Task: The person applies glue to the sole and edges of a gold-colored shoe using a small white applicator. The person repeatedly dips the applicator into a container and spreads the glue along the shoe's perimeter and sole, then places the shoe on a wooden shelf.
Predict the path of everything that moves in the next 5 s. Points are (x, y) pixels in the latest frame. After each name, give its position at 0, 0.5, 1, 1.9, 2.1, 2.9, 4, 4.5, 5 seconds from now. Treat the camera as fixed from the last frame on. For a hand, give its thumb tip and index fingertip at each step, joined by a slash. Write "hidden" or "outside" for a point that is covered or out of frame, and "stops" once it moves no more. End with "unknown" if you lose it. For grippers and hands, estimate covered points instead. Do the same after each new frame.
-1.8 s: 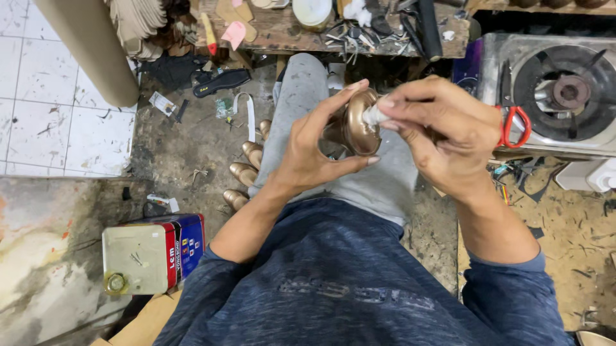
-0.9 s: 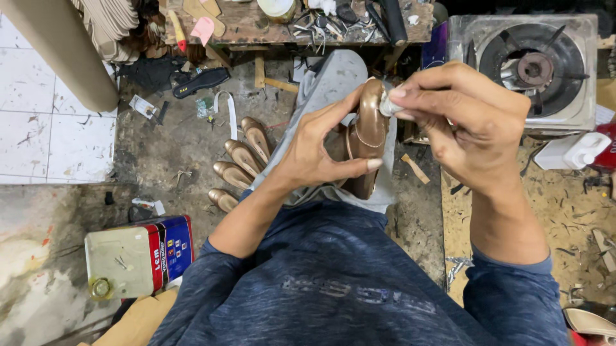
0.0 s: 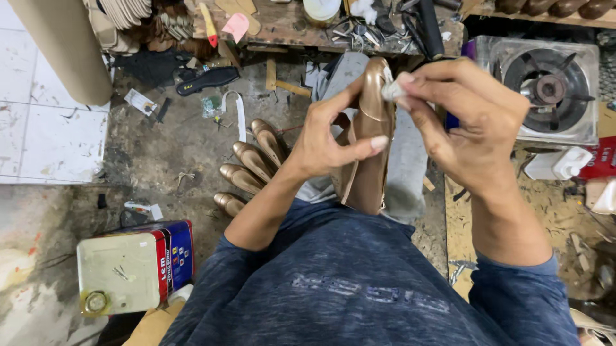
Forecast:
gold shoe on a last: (370, 135) (356, 144) (358, 130) (361, 109) (357, 102) (351, 84) outside outside outside
small white applicator wad: (395, 89) (368, 86) (386, 68) (387, 56) (382, 62) (363, 85) (381, 65) (376, 75) (380, 70)
left hand: (381, 142)/(370, 69) (350, 127)/(355, 80) (351, 83)/(360, 66) (357, 55)/(364, 46) (356, 47)/(364, 43) (336, 25)/(348, 28) outside unknown
right hand: (402, 96)/(411, 84) (380, 93)/(382, 84) (396, 72)/(401, 58) (396, 66)/(400, 51) (382, 66)/(387, 49) (366, 100)/(366, 94) (388, 65)/(391, 55) (378, 79)/(382, 68) (383, 72)/(387, 62)

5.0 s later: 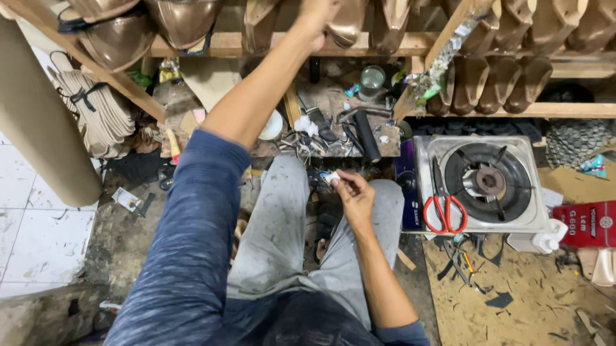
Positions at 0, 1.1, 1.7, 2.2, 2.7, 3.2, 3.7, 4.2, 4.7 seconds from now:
gold shoe on a last: hidden (293, 203) (283, 191) (269, 212) (239, 232) (227, 229) (230, 214) (254, 213) (259, 211)
small white applicator wad: (332, 178) (282, 206) (249, 267) (289, 188) (295, 131) (285, 131) (274, 143) (273, 201) (279, 222)
right hand: (335, 180)/(337, 171) (281, 220)/(282, 208) (257, 271)/(261, 263) (297, 195)/(296, 186) (283, 134)/(283, 125) (285, 136)/(281, 128) (280, 148)/(282, 135) (279, 202)/(281, 192) (286, 224)/(286, 211)

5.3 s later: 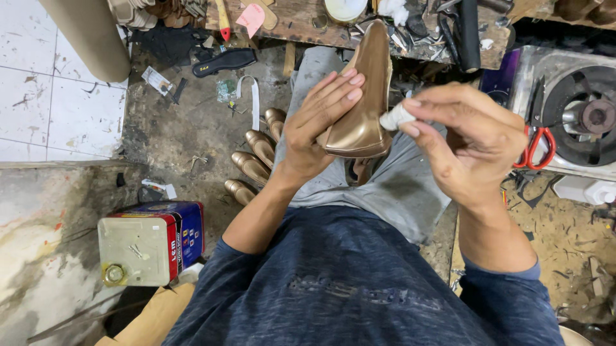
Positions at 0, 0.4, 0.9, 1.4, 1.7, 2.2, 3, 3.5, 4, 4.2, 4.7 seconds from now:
gold shoe on a last: (364, 101) (364, 112) (359, 119) (360, 121) (360, 123) (362, 126) (359, 131) (340, 116) (314, 106) (311, 101) (328, 87)
small white applicator wad: (397, 117) (394, 124) (389, 120) (385, 104) (383, 94) (379, 86) (371, 84) (396, 15) (359, 1) (360, 0) (350, 49)
left hand: (362, 124)/(358, 89) (358, 126)/(360, 88) (361, 148)/(351, 92) (361, 147)/(353, 101) (352, 127)/(339, 80) (343, 103)/(340, 65) (330, 78)/(345, 70) (302, 83)/(328, 78) (287, 100)/(323, 94) (285, 95)/(318, 88) (300, 89)/(333, 79)
right hand: (404, 119)/(411, 103) (405, 121)/(408, 110) (403, 118)/(403, 105) (398, 104)/(400, 93) (392, 92)/(399, 82) (387, 83)/(392, 71) (375, 89)/(382, 78) (401, 30)/(404, 18) (358, 10)/outside (361, 7)/outside (360, 53)/(368, 37)

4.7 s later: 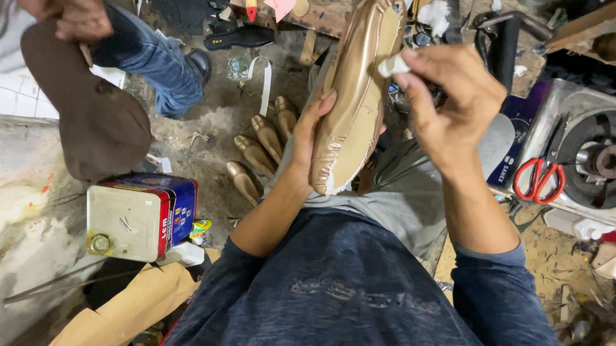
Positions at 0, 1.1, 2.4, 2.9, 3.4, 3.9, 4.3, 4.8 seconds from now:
gold shoe on a last: (356, 96) (366, 100) (356, 99) (354, 104) (334, 112) (327, 100) (366, 110) (404, 111)
small white applicator wad: (393, 66) (369, 142) (362, 168) (379, 146) (401, 8) (400, 7) (424, 57) (425, 135)
left hand: (328, 95)/(362, 88) (349, 89)/(349, 68) (347, 82)/(356, 71) (335, 89)/(352, 83) (306, 147)/(316, 80) (346, 139)/(295, 81) (382, 147)/(345, 102) (405, 165)/(405, 127)
right hand: (402, 72)/(416, 58) (375, 146)/(382, 136) (369, 166)/(372, 160) (395, 148)/(398, 143) (402, 11)/outside (404, 5)/outside (434, 68)/(445, 54) (440, 128)/(450, 115)

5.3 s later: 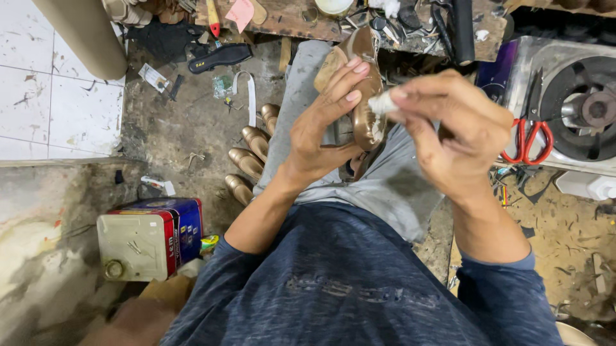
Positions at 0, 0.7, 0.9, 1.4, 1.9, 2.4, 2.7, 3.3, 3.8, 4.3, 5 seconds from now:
gold shoe on a last: (364, 91) (364, 99) (362, 103) (356, 112) (354, 121) (355, 123) (354, 125) (311, 104) (281, 88) (307, 104) (330, 116)
small white applicator wad: (382, 103) (384, 107) (380, 113) (370, 119) (371, 111) (370, 102) (370, 104) outside outside outside (347, 69)
left hand: (377, 137)/(359, 94) (378, 143)/(362, 93) (380, 144)/(359, 89) (375, 157)/(353, 87) (371, 159)/(350, 87) (370, 161)/(349, 90) (367, 162)/(348, 90) (328, 143)/(293, 73) (304, 123)/(252, 61) (270, 109)/(283, 64) (309, 124)/(313, 69)
right hand: (403, 107)/(400, 98) (405, 109)/(399, 96) (402, 111)/(393, 98) (391, 115)/(381, 102) (395, 115)/(386, 102) (385, 106)/(387, 95) (382, 105)/(378, 93) (387, 10)/outside (347, 0)/outside outside (361, 64)/(363, 55)

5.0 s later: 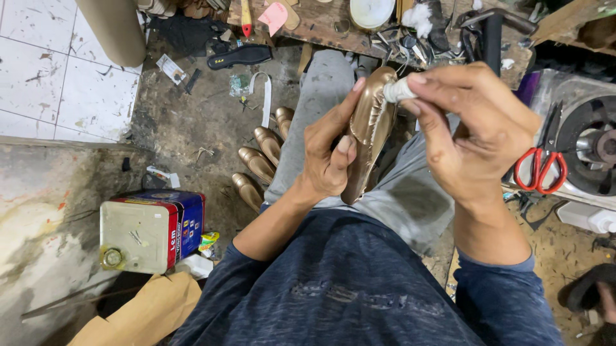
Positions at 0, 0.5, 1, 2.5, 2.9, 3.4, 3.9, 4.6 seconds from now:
gold shoe on a last: (370, 133) (374, 136) (373, 138) (361, 147) (355, 146) (354, 134) (351, 128) (357, 135)
small white applicator wad: (398, 90) (405, 95) (402, 102) (374, 114) (369, 118) (355, 144) (341, 180) (366, 111)
left hand: (349, 138)/(357, 84) (361, 141)/(363, 86) (366, 141)/(366, 86) (342, 116)/(358, 77) (344, 108)/(356, 76) (334, 91)/(353, 80) (326, 67)/(350, 63) (344, 97)/(358, 71)
right hand: (412, 87)/(418, 80) (417, 94)/(423, 90) (418, 100)/(420, 96) (393, 115)/(382, 113) (384, 115)/(383, 111) (367, 142)/(364, 140) (360, 176)/(349, 169) (384, 106)/(382, 103)

